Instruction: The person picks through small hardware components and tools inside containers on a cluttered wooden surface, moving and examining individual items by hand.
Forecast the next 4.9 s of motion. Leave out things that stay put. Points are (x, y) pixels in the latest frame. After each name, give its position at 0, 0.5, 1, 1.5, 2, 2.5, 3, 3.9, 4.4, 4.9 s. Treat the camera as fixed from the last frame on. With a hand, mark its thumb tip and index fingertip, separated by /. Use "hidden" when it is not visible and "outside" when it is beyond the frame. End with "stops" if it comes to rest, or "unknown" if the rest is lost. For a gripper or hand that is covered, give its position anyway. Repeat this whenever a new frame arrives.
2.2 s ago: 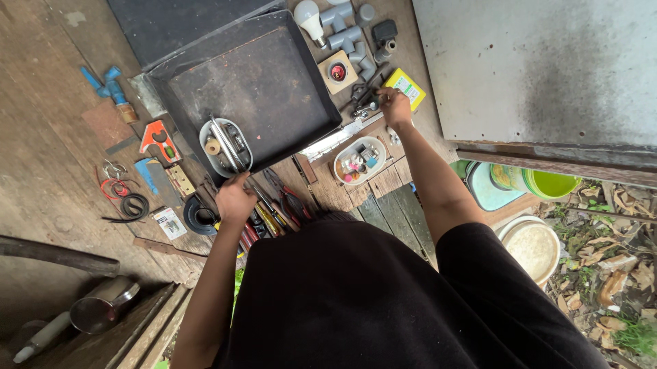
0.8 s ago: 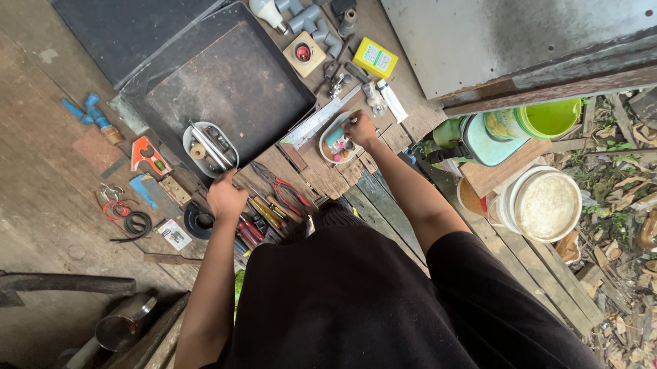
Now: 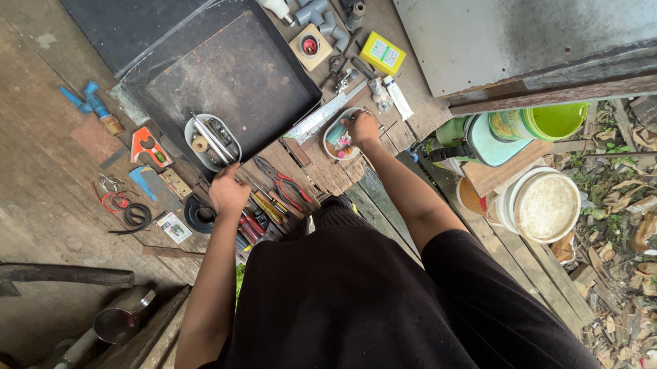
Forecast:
white oval plastic tub with colorful small parts: (346, 134) (346, 134) (346, 134) (346, 134) (339, 130) (319, 133) (295, 122) (258, 107) (256, 120) (265, 146)
teal cylinder: (337, 132) (252, 134) stops
dark ribbed metal cylinder: (362, 68) (362, 68) (362, 68) (362, 68) (362, 68) (362, 68) (362, 68) (362, 68) (368, 61) (369, 41)
left hand: (240, 183)/(237, 163) (238, 182)/(236, 163) (238, 174)/(235, 163) (237, 168)/(233, 157) (273, 143)/(269, 133) (308, 144)/(294, 104) (286, 137)/(271, 100) (252, 128)/(239, 98) (251, 139)/(235, 110) (259, 156)/(242, 126)
right hand: (342, 122)/(352, 118) (360, 110)/(360, 109) (366, 87)/(369, 73) (366, 114)/(360, 105) (360, 107)/(349, 99) (332, 94)/(315, 91) (303, 73)/(295, 60) (351, 87)/(350, 72) (362, 68)/(365, 54) (370, 37)/(377, 17)

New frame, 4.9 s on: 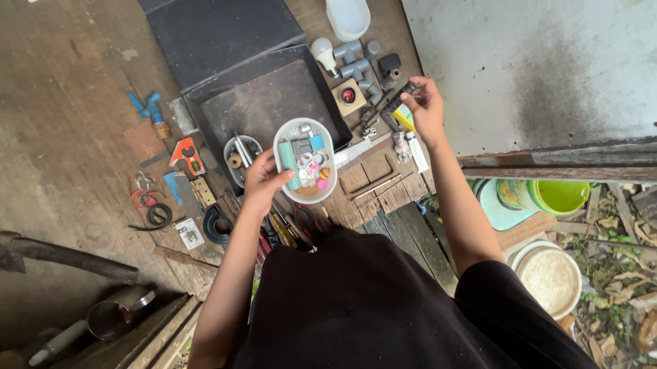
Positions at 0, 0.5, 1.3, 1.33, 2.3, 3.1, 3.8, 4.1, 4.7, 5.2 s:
white oval plastic tub with colorful small parts: (305, 161) (296, 175) (283, 176) (282, 176) (293, 170) (283, 147) (283, 138) (282, 138) (294, 148) (304, 165)
dark ribbed metal cylinder: (398, 99) (345, 130) (297, 156) (296, 157) (308, 155) (305, 141) stops
thick chrome socket tool: (371, 130) (371, 130) (371, 130) (371, 130) (371, 130) (371, 130) (380, 133) (384, 132) (396, 137) (357, 155)
left hand: (293, 172)/(283, 146) (284, 186)/(273, 157) (274, 190)/(261, 163) (275, 190)/(261, 162) (284, 181)/(267, 153) (270, 159)/(257, 131) (271, 150)/(257, 124) (271, 151)/(257, 125) (281, 158)/(267, 131) (290, 173)/(276, 148)
right hand: (402, 95)/(410, 81) (345, 127)/(342, 108) (294, 169)/(288, 148) (294, 169)/(288, 149) (304, 159)/(301, 138) (392, 133)/(397, 123) (375, 137)/(386, 133) (379, 138)/(387, 134) (413, 133)/(413, 124) (375, 155)/(380, 143)

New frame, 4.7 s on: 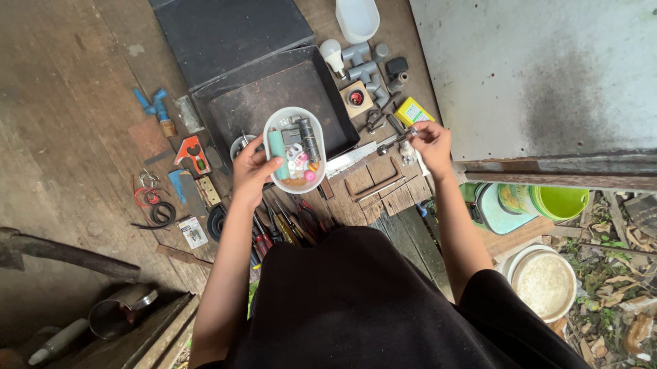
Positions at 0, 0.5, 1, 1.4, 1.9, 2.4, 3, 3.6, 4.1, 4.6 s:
white oval plastic tub with colorful small parts: (295, 150) (304, 165) (306, 169) (301, 166) (294, 164) (292, 162) (293, 163) (291, 162) (289, 161) (296, 155)
thick chrome socket tool: (396, 140) (359, 159) (304, 159) (294, 163) (286, 159) (284, 156) stops
left hand: (281, 160)/(268, 132) (290, 174)/(276, 149) (292, 180)/(278, 153) (287, 178)/(274, 152) (279, 175)/(265, 149) (278, 173)/(263, 148) (278, 174)/(264, 148) (278, 174)/(262, 150) (275, 172)/(261, 148) (283, 165)/(270, 140)
right hand: (413, 137)/(413, 129) (376, 159)/(382, 147) (314, 197)/(320, 188) (309, 193)/(310, 197) (300, 190)/(302, 193) (295, 193)/(287, 184) (301, 164)/(289, 148) (301, 169)/(300, 168) (331, 131)/(330, 128) (391, 133)/(393, 117)

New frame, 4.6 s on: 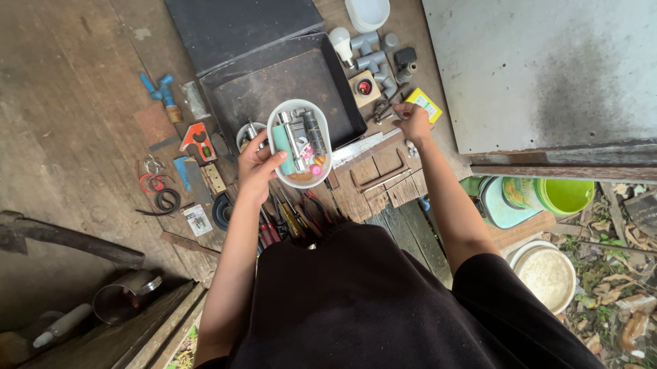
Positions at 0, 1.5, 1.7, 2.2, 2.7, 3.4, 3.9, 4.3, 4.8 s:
white oval plastic tub with colorful small parts: (299, 144) (305, 137) (307, 138) (299, 142) (287, 144) (284, 144) (280, 141) stops
thin chrome extension bar: (396, 100) (392, 109) (392, 97) (329, 126) (294, 143) (285, 145) (282, 142) stops
left hand: (285, 153)/(272, 128) (290, 144)/(278, 119) (292, 146)/(279, 120) (283, 152)/(269, 126) (273, 155)/(257, 131) (271, 155)/(255, 131) (267, 154)/(251, 131) stops
right hand: (394, 125)/(396, 109) (393, 102)/(400, 94) (389, 87)/(396, 65) (323, 108)/(319, 75) (289, 127)/(284, 95) (279, 130)/(285, 110) (275, 127)/(282, 119) (280, 129)/(287, 120) (276, 130)/(286, 126)

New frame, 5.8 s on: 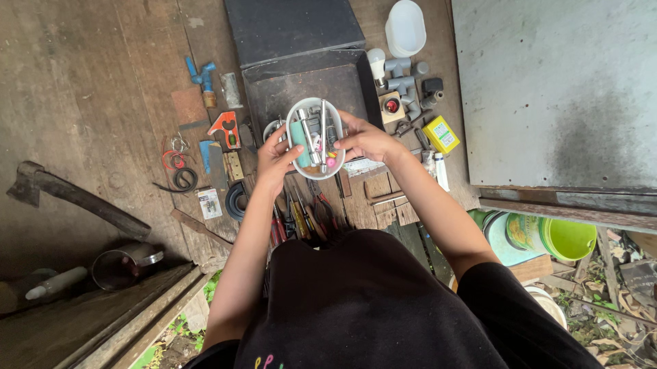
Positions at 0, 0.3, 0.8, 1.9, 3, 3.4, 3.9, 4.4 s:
left hand: (302, 148)/(290, 123) (287, 142)/(282, 129) (236, 181)/(233, 176) (219, 209)/(216, 205) (243, 198)/(238, 189) (276, 187)/(275, 172) (285, 193)/(285, 167) (284, 197)/(282, 168)
right hand: (336, 146)/(326, 111) (342, 141)/(333, 107) (340, 142)/(336, 117) (329, 151)/(324, 129) (328, 148)/(330, 133) (370, 137)/(368, 128) (375, 154)/(383, 138) (373, 155)/(381, 139)

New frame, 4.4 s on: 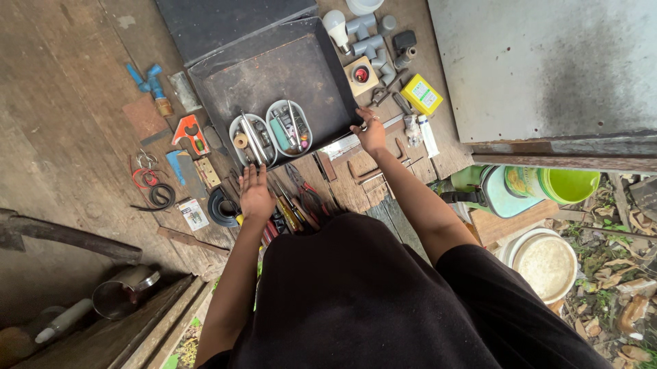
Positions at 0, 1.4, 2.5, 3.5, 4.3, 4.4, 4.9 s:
left hand: (268, 193)/(260, 164) (260, 213)/(246, 183) (261, 214)/(243, 181) (270, 187)/(262, 180) (316, 178)/(311, 173) (319, 175)/(311, 171) (324, 173)/(314, 172)
right hand: (352, 129)/(357, 110) (337, 168)/(331, 140) (348, 153)/(337, 137) (398, 154)/(400, 142) (392, 132)/(385, 125) stops

